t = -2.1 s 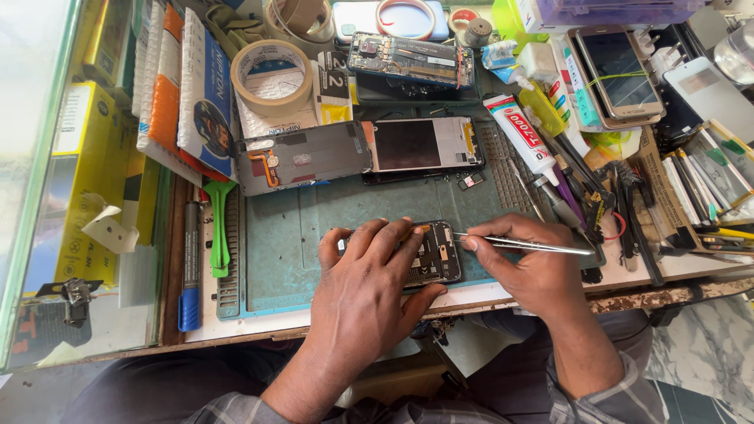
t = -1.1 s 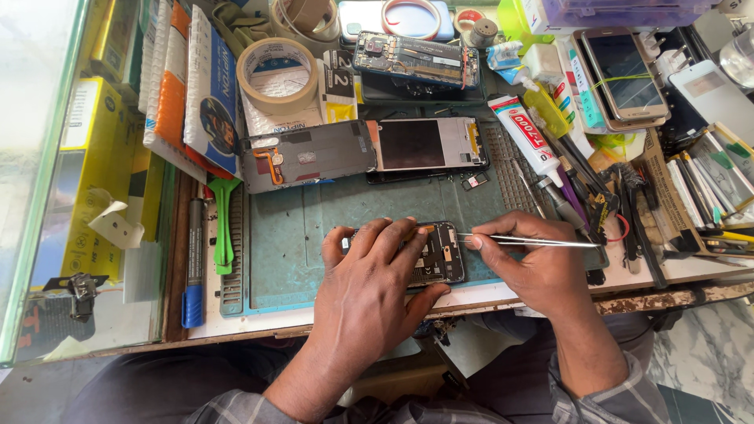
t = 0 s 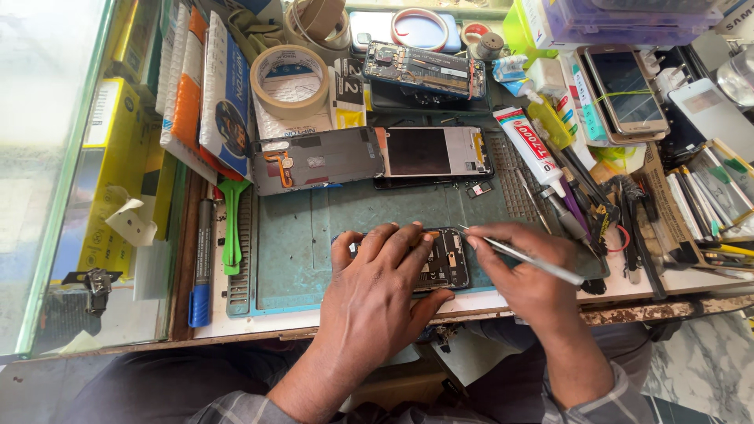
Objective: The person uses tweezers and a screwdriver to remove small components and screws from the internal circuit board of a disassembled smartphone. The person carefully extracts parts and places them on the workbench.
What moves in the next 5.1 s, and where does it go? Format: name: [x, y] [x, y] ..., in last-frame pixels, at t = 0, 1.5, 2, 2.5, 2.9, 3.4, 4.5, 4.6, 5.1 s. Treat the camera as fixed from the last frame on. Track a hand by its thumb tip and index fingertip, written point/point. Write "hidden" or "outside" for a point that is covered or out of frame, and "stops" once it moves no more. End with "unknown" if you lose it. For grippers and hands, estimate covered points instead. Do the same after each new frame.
metal tweezers: [524, 257] [520, 258] [512, 268] [512, 263] [516, 260] [518, 259] stops

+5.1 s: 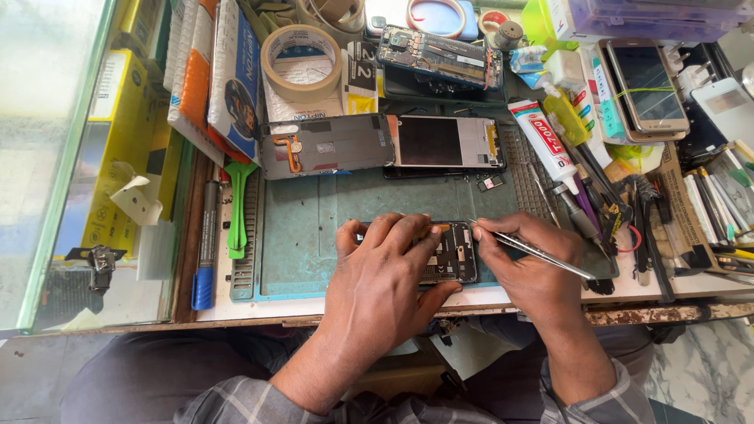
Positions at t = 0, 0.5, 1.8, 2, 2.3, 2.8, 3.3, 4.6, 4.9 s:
metal tweezers: [534, 252] [544, 254] [532, 257] [529, 263] [524, 265] [521, 255] [533, 252] [540, 249] [545, 264]
left hand: [454, 291]/[435, 233] [453, 291]/[435, 229] [454, 290]/[437, 228] [454, 290]/[436, 229] [454, 289]/[436, 227] [454, 290]/[436, 228] [452, 291]/[435, 229] [455, 248]/[448, 229] [468, 221]/[461, 219]
right hand: [479, 231]/[484, 222] [488, 236]/[492, 224] [489, 241]/[490, 228] [486, 242]/[489, 230] [484, 243]/[486, 229] [479, 238]/[478, 222] [484, 235]/[486, 226] [487, 230]/[490, 218] [494, 240]/[501, 228]

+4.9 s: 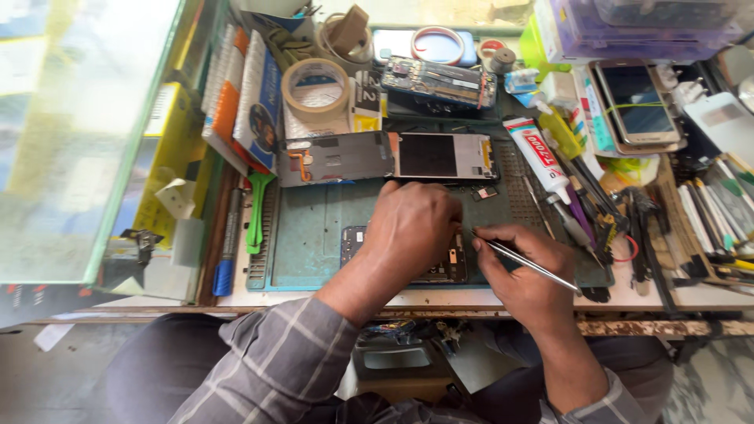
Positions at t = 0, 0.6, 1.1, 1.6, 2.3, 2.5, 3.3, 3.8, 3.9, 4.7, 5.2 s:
metal tweezers: [528, 264] [518, 267] [529, 252] [538, 219] [513, 190] [510, 183] [512, 187] [502, 179] [501, 176] [503, 180] [471, 165]
left hand: [457, 225]/[450, 223] [449, 222]/[444, 218] [446, 205]/[434, 206] [430, 331]/[409, 304] [427, 287]/[420, 239] stops
right hand: [480, 242]/[486, 230] [471, 245]/[479, 230] [479, 237]/[482, 222] [495, 218]/[487, 224] [471, 203]/[470, 210] [469, 199]/[471, 209] [473, 202]/[474, 211] [467, 198]/[469, 210] [466, 201]/[471, 213] [467, 200]/[472, 212] [444, 200]/[459, 212]

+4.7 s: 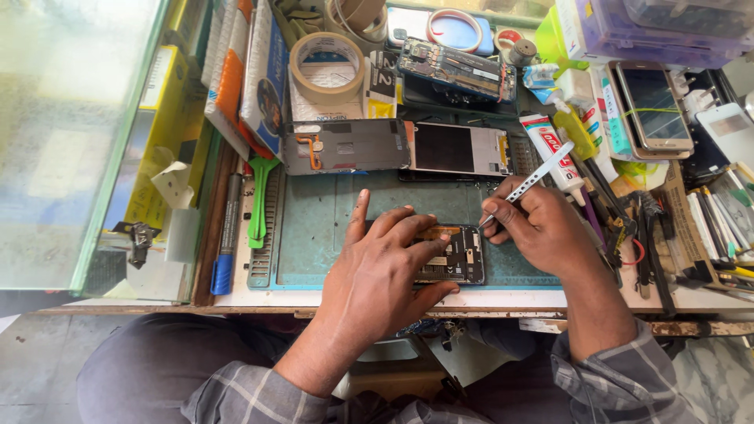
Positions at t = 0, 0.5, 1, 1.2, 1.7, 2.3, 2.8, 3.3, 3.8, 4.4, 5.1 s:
metal tweezers: [528, 184] [498, 166] [542, 189] [548, 205] [543, 202] [529, 186] [534, 188] [511, 175] [529, 186] [516, 179] [506, 179]
right hand: [490, 202]/[492, 215] [468, 201]/[480, 214] [504, 209]/[501, 215] [499, 227]/[498, 221] [497, 224]/[502, 217] [494, 215]/[499, 210] [490, 215]/[495, 210] [478, 215]/[486, 213] [493, 214]/[495, 207] [482, 214]/[488, 215] [483, 212]/[486, 209]

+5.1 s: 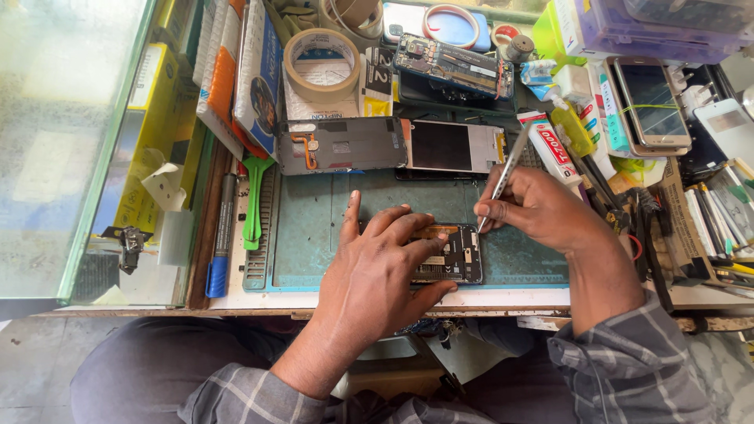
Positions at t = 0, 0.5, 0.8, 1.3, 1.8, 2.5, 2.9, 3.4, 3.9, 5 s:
metal tweezers: [504, 177] [538, 209] [538, 209] [525, 285] [553, 229] [547, 229] [596, 221] [593, 221] [562, 205] [562, 205]
left hand: [452, 289]/[442, 240] [452, 290]/[442, 239] [451, 290]/[444, 240] [452, 290]/[442, 242] [452, 293]/[445, 237] [449, 292]/[437, 230] [449, 293]/[437, 229] [450, 289]/[435, 227] stops
right hand: [481, 210]/[484, 207] [490, 228]/[497, 221] [488, 225]/[496, 220] [481, 253]/[483, 239] [502, 229]/[506, 212] [488, 236]/[491, 230] [526, 215]/[522, 211] [527, 236]/[559, 256] [629, 216]/[635, 213] [574, 227]/[616, 194]

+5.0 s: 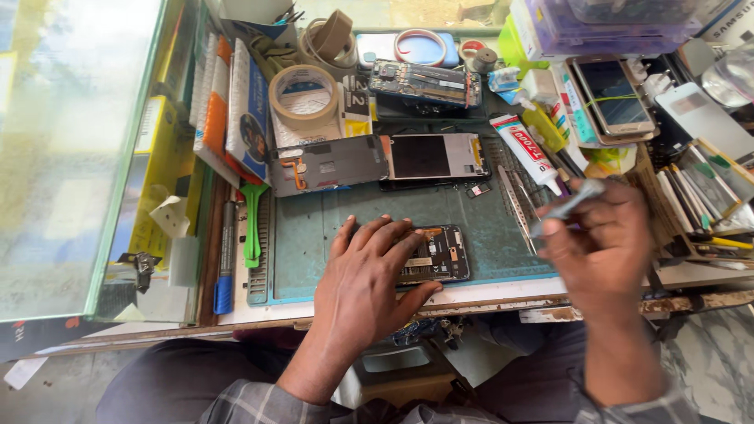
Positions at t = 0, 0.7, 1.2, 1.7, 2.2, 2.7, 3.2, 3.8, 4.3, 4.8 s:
gray precision screwdriver: [565, 208] [505, 233] [498, 239] [501, 243] [487, 247] [491, 232] stops
right hand: [549, 222]/[583, 187] [495, 244]/[530, 199] [487, 250]/[513, 205] [478, 251]/[510, 214] [472, 265]/[487, 220] [494, 241]/[500, 200] [497, 244]/[493, 209] [503, 242]/[495, 206] [497, 244]/[495, 207] [506, 235]/[494, 204]

